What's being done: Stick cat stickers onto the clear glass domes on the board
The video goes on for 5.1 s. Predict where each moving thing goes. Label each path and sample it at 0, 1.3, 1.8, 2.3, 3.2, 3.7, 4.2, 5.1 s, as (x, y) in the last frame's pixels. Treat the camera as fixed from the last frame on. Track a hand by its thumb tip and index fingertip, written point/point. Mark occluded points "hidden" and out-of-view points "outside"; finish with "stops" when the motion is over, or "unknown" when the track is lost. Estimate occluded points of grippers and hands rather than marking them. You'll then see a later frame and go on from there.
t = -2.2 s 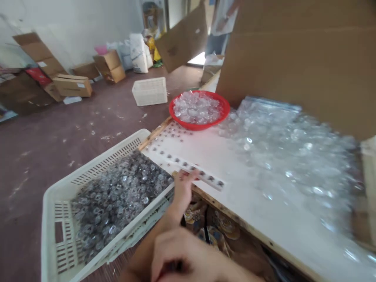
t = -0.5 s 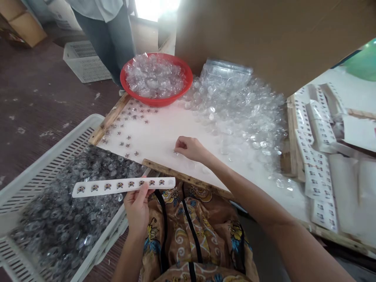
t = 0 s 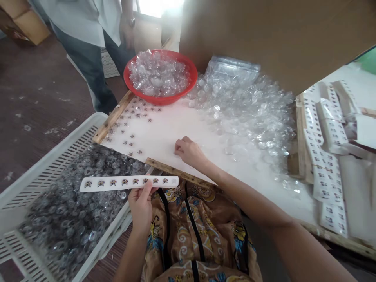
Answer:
white cat sticker strip: (129, 183) hidden hidden (135, 182) (136, 182) (137, 183) (138, 183) (137, 179)

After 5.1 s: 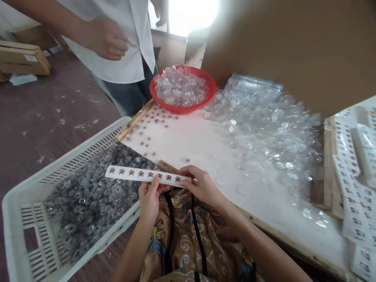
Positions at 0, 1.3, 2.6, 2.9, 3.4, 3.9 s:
left hand: (159, 176)/(159, 172) (165, 179)/(163, 175) (162, 179)/(160, 174) (164, 179)/(163, 175) (165, 177)/(163, 173) (168, 178)/(166, 174)
right hand: (180, 181)/(178, 173) (183, 180)/(183, 180) (192, 147)/(188, 145) (175, 178)/(174, 178) (214, 146)/(217, 148) (209, 148)/(206, 146)

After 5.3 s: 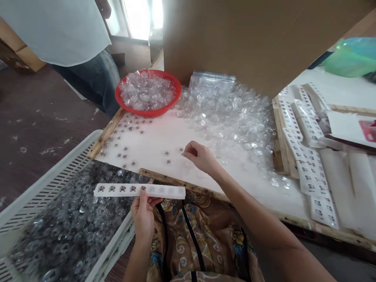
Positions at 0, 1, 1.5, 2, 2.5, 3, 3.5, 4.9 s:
white cat sticker strip: (140, 190) (153, 189) (155, 191) (157, 192) (158, 194) (158, 192) (158, 193) (167, 203)
left hand: (145, 190)/(149, 186) (155, 192)/(157, 182) (158, 194)/(165, 191) (150, 190)/(156, 185) (152, 193)/(154, 187) (150, 190)/(151, 186) (151, 192)/(152, 187) (143, 197)/(155, 190)
right hand: (183, 156)/(185, 157) (164, 184)/(161, 180) (163, 190)/(158, 188) (167, 189)/(162, 192) (168, 192)/(166, 194) (193, 160)/(196, 162) (190, 161)/(187, 161) (202, 147)/(205, 147)

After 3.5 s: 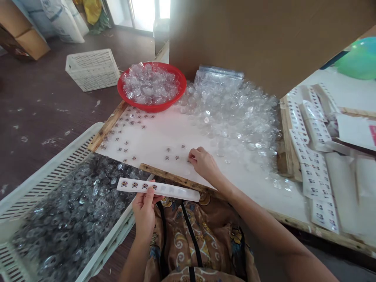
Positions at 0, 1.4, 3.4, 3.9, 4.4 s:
white cat sticker strip: (159, 189) (167, 199) hidden hidden (170, 181)
left hand: (152, 188)/(153, 183) (144, 192)/(156, 186) unknown
right hand: (192, 158)/(189, 159) (206, 144)/(209, 145) unknown

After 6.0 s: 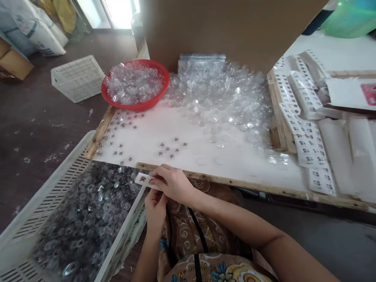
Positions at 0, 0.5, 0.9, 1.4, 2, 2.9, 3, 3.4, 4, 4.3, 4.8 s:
white cat sticker strip: (162, 185) (166, 177) (171, 176) (170, 192) (165, 187) (171, 190) (171, 186) (169, 186) (162, 200) (127, 238) (110, 258)
left hand: (170, 189)/(168, 187) (173, 187)/(172, 186) (171, 185)/(171, 184) (169, 188)/(168, 183) (170, 187)/(170, 184) (175, 188)/(174, 189) (175, 188)/(174, 188) (175, 187)/(174, 188) (167, 194)/(167, 191) (130, 189)/(137, 199) unknown
right hand: (152, 181)/(151, 181) (160, 178)/(159, 177) (172, 170)/(172, 174) (203, 158)/(205, 160) (182, 158)/(179, 156) (201, 144)/(204, 146) (202, 146)/(204, 147) (197, 152)/(196, 152) (166, 168)/(162, 166) (172, 169)/(169, 169) (166, 188)/(166, 191)

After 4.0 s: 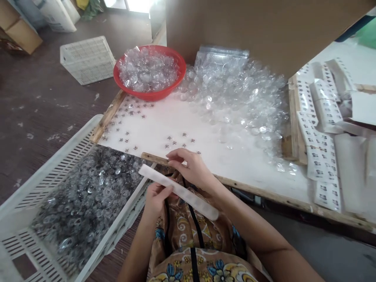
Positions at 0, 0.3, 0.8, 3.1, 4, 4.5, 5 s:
white cat sticker strip: (178, 190) (137, 222) (135, 239) outside stops
white cat sticker strip: hidden hidden hidden (169, 166) (163, 173) stops
left hand: (171, 186)/(170, 183) (135, 176)/(140, 186) unknown
right hand: (173, 160)/(170, 158) (180, 162)/(176, 162) (172, 180)/(172, 182) outside (211, 171)/(208, 169) (210, 168)/(206, 171) (232, 155)/(233, 157)

